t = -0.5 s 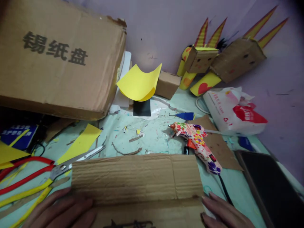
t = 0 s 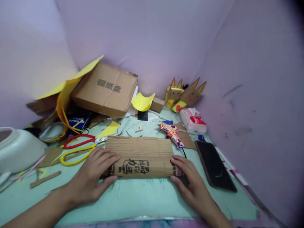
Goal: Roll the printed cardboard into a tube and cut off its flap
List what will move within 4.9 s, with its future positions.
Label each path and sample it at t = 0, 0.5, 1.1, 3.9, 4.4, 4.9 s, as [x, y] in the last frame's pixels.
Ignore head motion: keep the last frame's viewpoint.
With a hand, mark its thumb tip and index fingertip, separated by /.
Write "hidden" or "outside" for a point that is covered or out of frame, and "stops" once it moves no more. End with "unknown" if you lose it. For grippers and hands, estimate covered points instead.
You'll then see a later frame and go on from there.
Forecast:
printed corrugated cardboard sheet: [140, 158] [138, 157] [138, 158] [152, 136] [153, 133] [155, 129]
left hand: [115, 175]/[120, 159] [112, 172]/[120, 157] [99, 159]/[102, 146] unknown
right hand: [173, 177]/[171, 163] [172, 173]/[169, 160] [176, 172]/[181, 154] [163, 128]/[161, 119] [167, 121]/[162, 119] [164, 122]/[164, 120]

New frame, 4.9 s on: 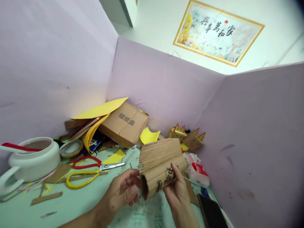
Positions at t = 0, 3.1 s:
printed corrugated cardboard sheet: [161, 167] [187, 176]
left hand: [139, 187]/[144, 177] [137, 184]/[138, 167]
right hand: [171, 163]/[170, 160] [193, 166]/[188, 159]

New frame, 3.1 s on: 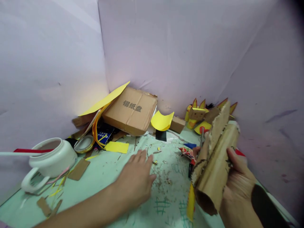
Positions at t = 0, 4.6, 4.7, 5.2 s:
printed corrugated cardboard sheet: [215, 161] [216, 141] [217, 140] [213, 140]
scissors with red and yellow handles: [194, 177] [151, 171] [153, 169] [152, 168]
left hand: [152, 174]/[151, 155] [143, 181]/[154, 165] [144, 180]/[155, 164] [147, 175]/[157, 163]
right hand: [224, 149]/[214, 140] [223, 145]/[220, 139] [223, 145]/[219, 139] [217, 146]/[215, 138]

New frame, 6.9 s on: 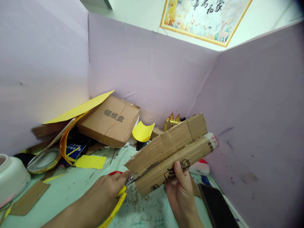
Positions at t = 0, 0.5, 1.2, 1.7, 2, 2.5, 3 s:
printed corrugated cardboard sheet: [172, 156] [175, 155] [169, 157] [165, 158] [165, 158] [168, 159] [165, 159]
scissors with red and yellow handles: [128, 182] [126, 177] [126, 181] [123, 183] [121, 180] [124, 174] [123, 179]
left hand: [120, 186]/[131, 181] [120, 185]/[130, 172] [123, 185]/[131, 181] [121, 189]/[129, 182] [116, 184]/[126, 181] [115, 181]/[126, 170] [117, 182]/[121, 183]
right hand: [178, 160]/[178, 152] [178, 162]/[180, 152] [174, 161]/[175, 153] [172, 161]/[172, 154] [171, 164]/[172, 155] [173, 164]/[172, 157] [173, 164]/[172, 157]

